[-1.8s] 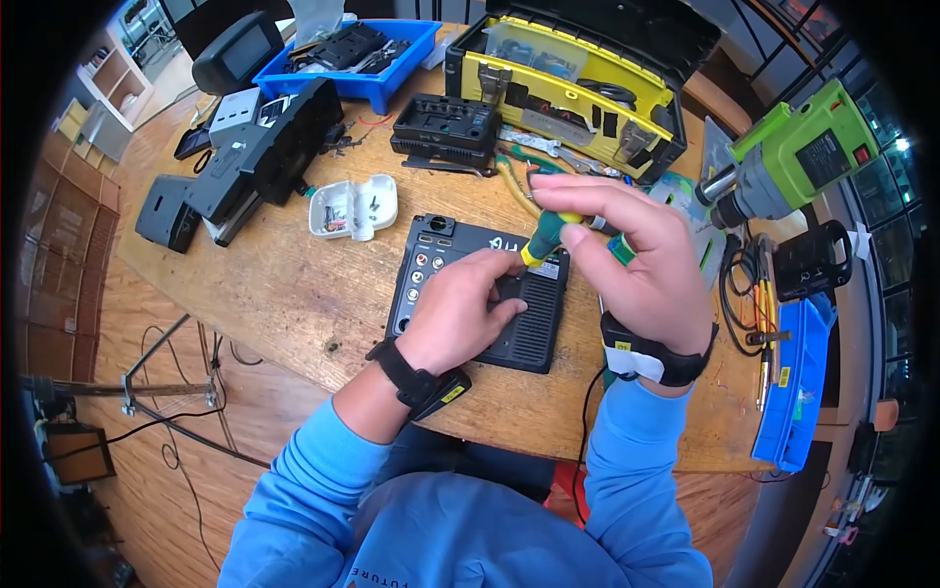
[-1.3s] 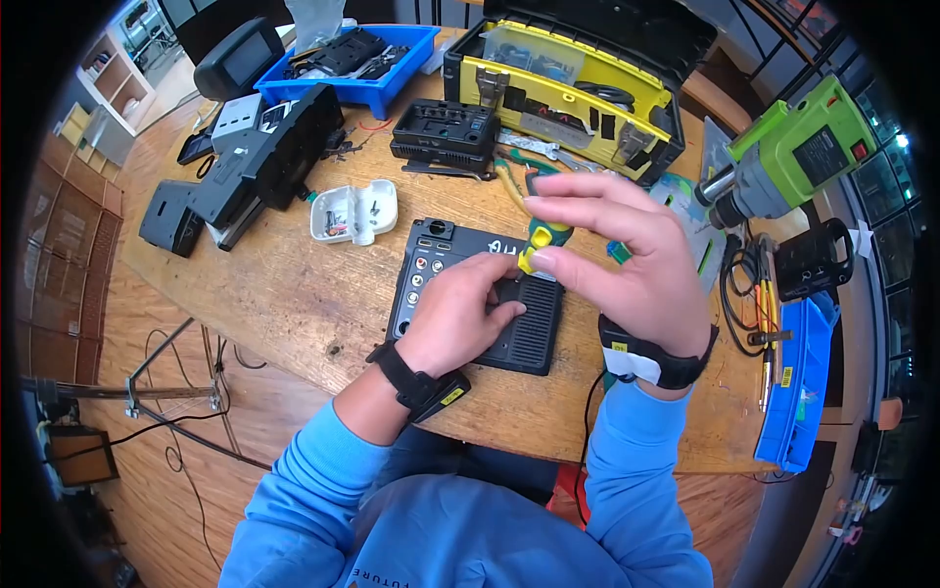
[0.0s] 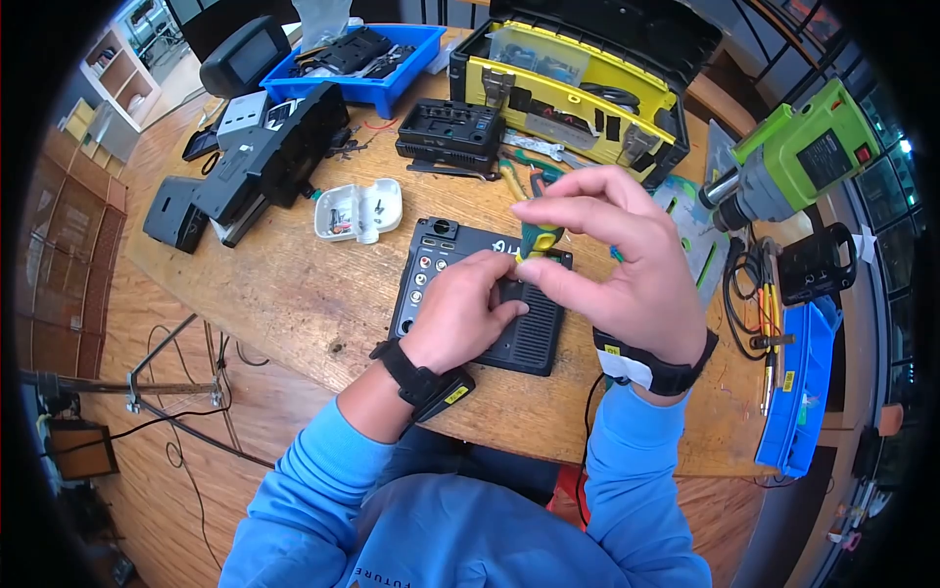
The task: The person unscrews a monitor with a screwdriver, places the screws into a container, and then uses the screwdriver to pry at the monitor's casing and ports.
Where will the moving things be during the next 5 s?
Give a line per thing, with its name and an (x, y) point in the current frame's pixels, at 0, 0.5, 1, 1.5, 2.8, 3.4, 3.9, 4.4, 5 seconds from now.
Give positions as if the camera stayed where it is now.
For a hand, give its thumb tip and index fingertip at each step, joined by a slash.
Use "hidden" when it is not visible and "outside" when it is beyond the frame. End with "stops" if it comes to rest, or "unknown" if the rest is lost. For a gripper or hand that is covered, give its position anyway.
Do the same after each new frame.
yellow and green screwdriver: (535, 243) (538, 245) (543, 244) (551, 241) (549, 245) (553, 237) (541, 241) (548, 247) (547, 237)
left hand: (522, 311)/(515, 277) (523, 309)/(514, 278) (521, 312)/(516, 274) (526, 291)/(522, 272) (526, 283)/(516, 275) (525, 286)/(514, 276) (526, 285)/(510, 279) (522, 284)/(513, 278) (518, 288)/(512, 274)
right hand: (561, 252)/(530, 210) (557, 248)/(534, 209) (563, 240)/(545, 208) (559, 234)/(545, 188) (565, 233)/(552, 189) (554, 242)/(548, 191) (556, 242)/(539, 200) (567, 243)/(546, 204) (548, 243)/(543, 200)

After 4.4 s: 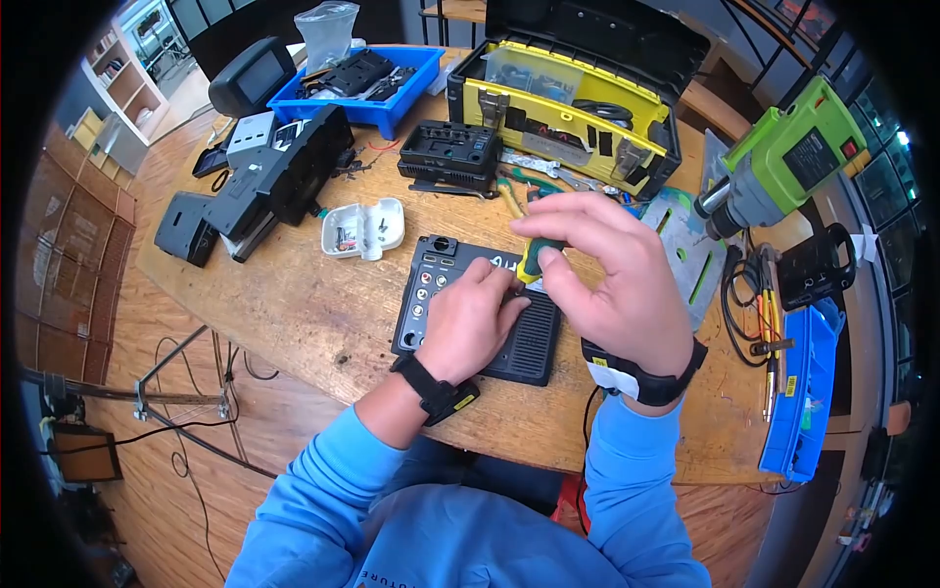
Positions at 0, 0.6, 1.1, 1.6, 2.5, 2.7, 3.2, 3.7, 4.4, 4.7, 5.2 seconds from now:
right hand: (553, 256)/(532, 220) (535, 257)/(529, 217) (527, 258)/(528, 219) (537, 251)/(524, 210) (535, 261)/(525, 214) (533, 270)/(528, 216) (544, 260)/(530, 212) (541, 266)/(522, 225) (539, 259)/(531, 214) (540, 254)/(531, 208) (547, 254)/(526, 213)

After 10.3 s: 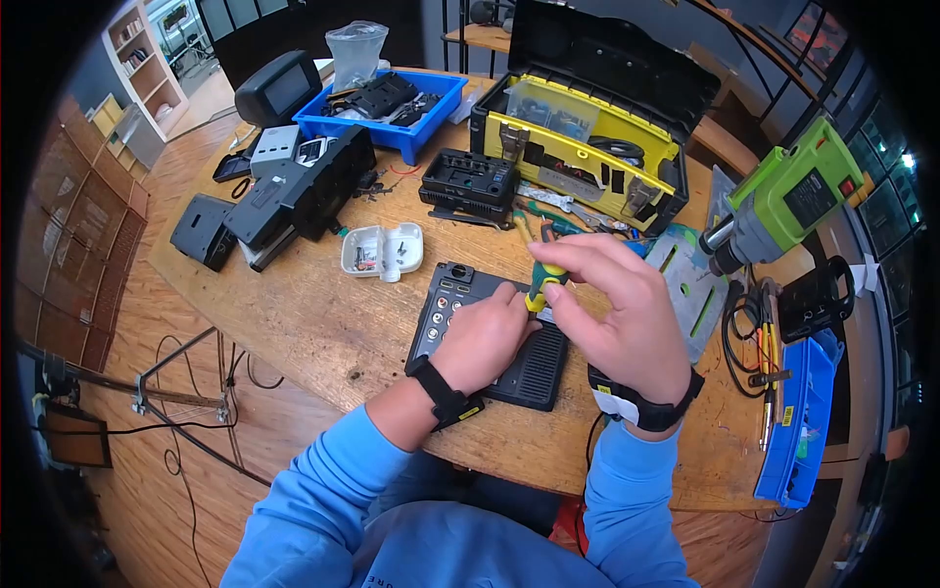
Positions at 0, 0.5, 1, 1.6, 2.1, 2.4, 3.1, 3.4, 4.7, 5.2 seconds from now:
right hand: (555, 292)/(543, 251) (562, 287)/(558, 246) (570, 288)/(571, 244) (570, 291)/(570, 248) (573, 289)/(575, 247) (571, 290)/(573, 250) (565, 303)/(552, 265) (564, 298)/(548, 261) (559, 293)/(553, 256) (555, 286)/(553, 249)

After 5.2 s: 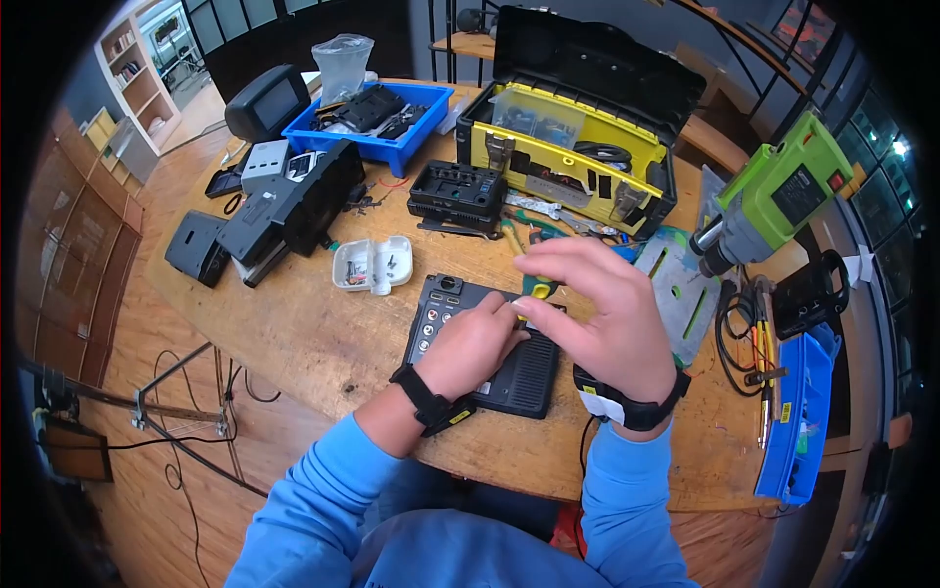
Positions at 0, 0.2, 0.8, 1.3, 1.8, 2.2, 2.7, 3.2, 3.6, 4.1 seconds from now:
yellow and green screwdriver: (535, 291) (534, 287) (538, 287) (538, 286) (565, 272) (567, 272) (606, 266) (610, 274) (595, 276) (570, 268)
left hand: (523, 336)/(509, 323) (524, 336)/(508, 321) (527, 332)/(508, 317) (504, 323)/(496, 306) (390, 257)/(386, 249) (387, 267)/(387, 263) (393, 265)/(391, 260) (460, 330)/(471, 267) (443, 354)/(436, 272) (443, 342)/(433, 270)
right hand: (539, 297)/(535, 261) (531, 294)/(533, 256) (537, 289)/(539, 252) (544, 290)/(559, 248) (575, 269)/(607, 227) (577, 267)/(607, 227) (623, 257)/(655, 222) (618, 261)/(640, 229) (603, 263)/(622, 234) (576, 260)/(599, 225)

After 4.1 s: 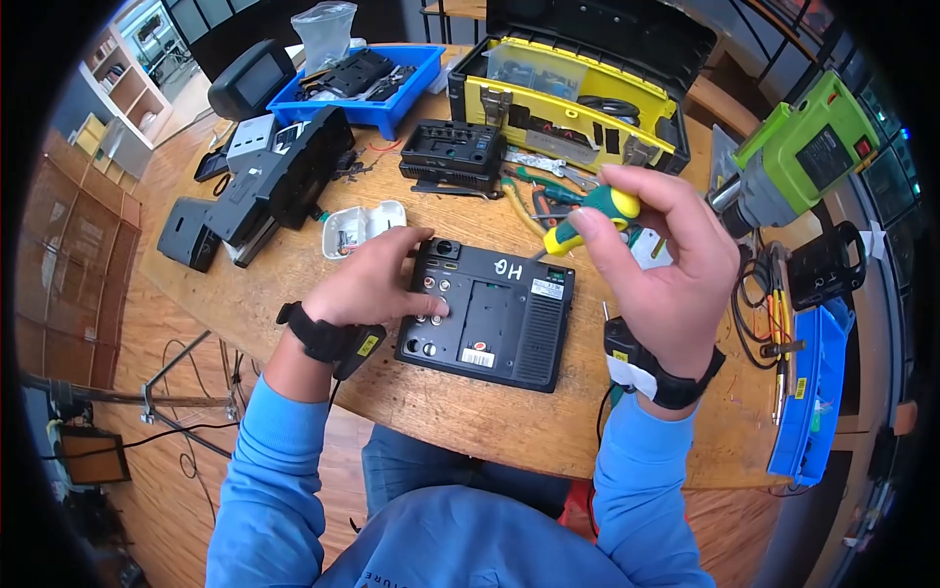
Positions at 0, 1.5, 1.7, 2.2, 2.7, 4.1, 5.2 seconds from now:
yellow and green screwdriver: (577, 226) (580, 359) (568, 370) stops
green screwdriver with yellow ends: (615, 385) (615, 385) (615, 385) (625, 380) (547, 219) (399, 180) (408, 187)
left hand: (441, 312)/(428, 235) (451, 270)/(451, 239) (448, 269)/(448, 238) (437, 260)/(447, 234) (437, 258)/(442, 224) (450, 261)/(452, 238) (452, 264)/(452, 243)
right hand: (584, 216)/(610, 175) (565, 416)/(565, 406) (564, 421)/(571, 407) (622, 420)/(637, 404) (619, 236)/(637, 209) (449, 213)/(421, 157) (444, 201)/(438, 151)

